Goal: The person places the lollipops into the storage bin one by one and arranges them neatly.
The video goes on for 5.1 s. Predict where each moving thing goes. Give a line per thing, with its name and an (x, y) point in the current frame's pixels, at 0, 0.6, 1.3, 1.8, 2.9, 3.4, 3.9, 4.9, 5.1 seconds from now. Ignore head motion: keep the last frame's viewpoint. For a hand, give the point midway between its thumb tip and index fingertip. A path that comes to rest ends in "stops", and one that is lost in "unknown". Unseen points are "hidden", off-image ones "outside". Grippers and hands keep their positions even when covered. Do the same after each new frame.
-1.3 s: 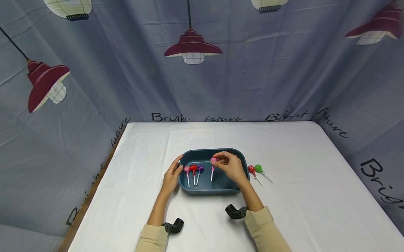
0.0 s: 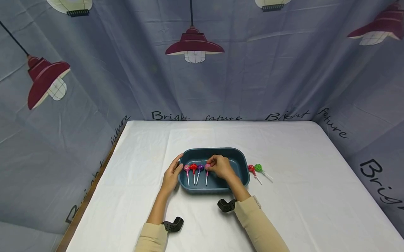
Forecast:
right hand: (212, 166) (211, 166) (210, 165) (211, 166) (210, 166) (211, 166) (217, 166) (250, 149) (258, 151)

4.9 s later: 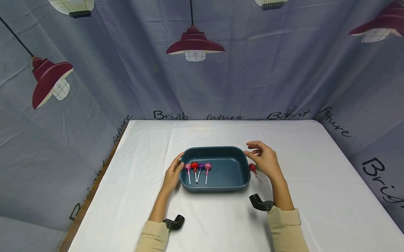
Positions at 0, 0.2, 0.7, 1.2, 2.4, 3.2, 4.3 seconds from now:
right hand: (251, 148) (258, 149) (264, 159) (263, 163) (265, 166) (269, 168) (270, 162)

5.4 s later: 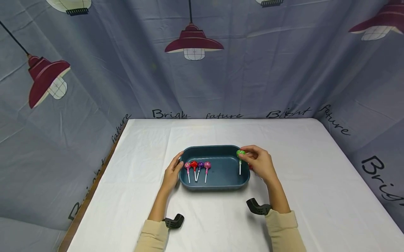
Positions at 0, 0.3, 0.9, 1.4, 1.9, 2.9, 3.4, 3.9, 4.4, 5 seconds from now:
green lollipop: (241, 157) (230, 158) (221, 161) (217, 164) (215, 167) stops
right hand: (245, 152) (235, 152) (225, 155) (221, 158) (220, 162) (220, 165) (220, 165) (224, 159) (249, 149) (258, 157)

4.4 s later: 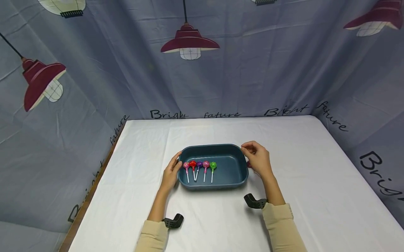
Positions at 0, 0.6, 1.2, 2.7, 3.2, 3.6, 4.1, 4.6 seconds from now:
red lollipop: (249, 165) (249, 165) (251, 165) (253, 152) (244, 154) (234, 155) (225, 158) (220, 164)
right hand: (246, 147) (256, 155) (254, 161) (260, 147) (249, 148) (239, 150) (229, 153) (224, 159)

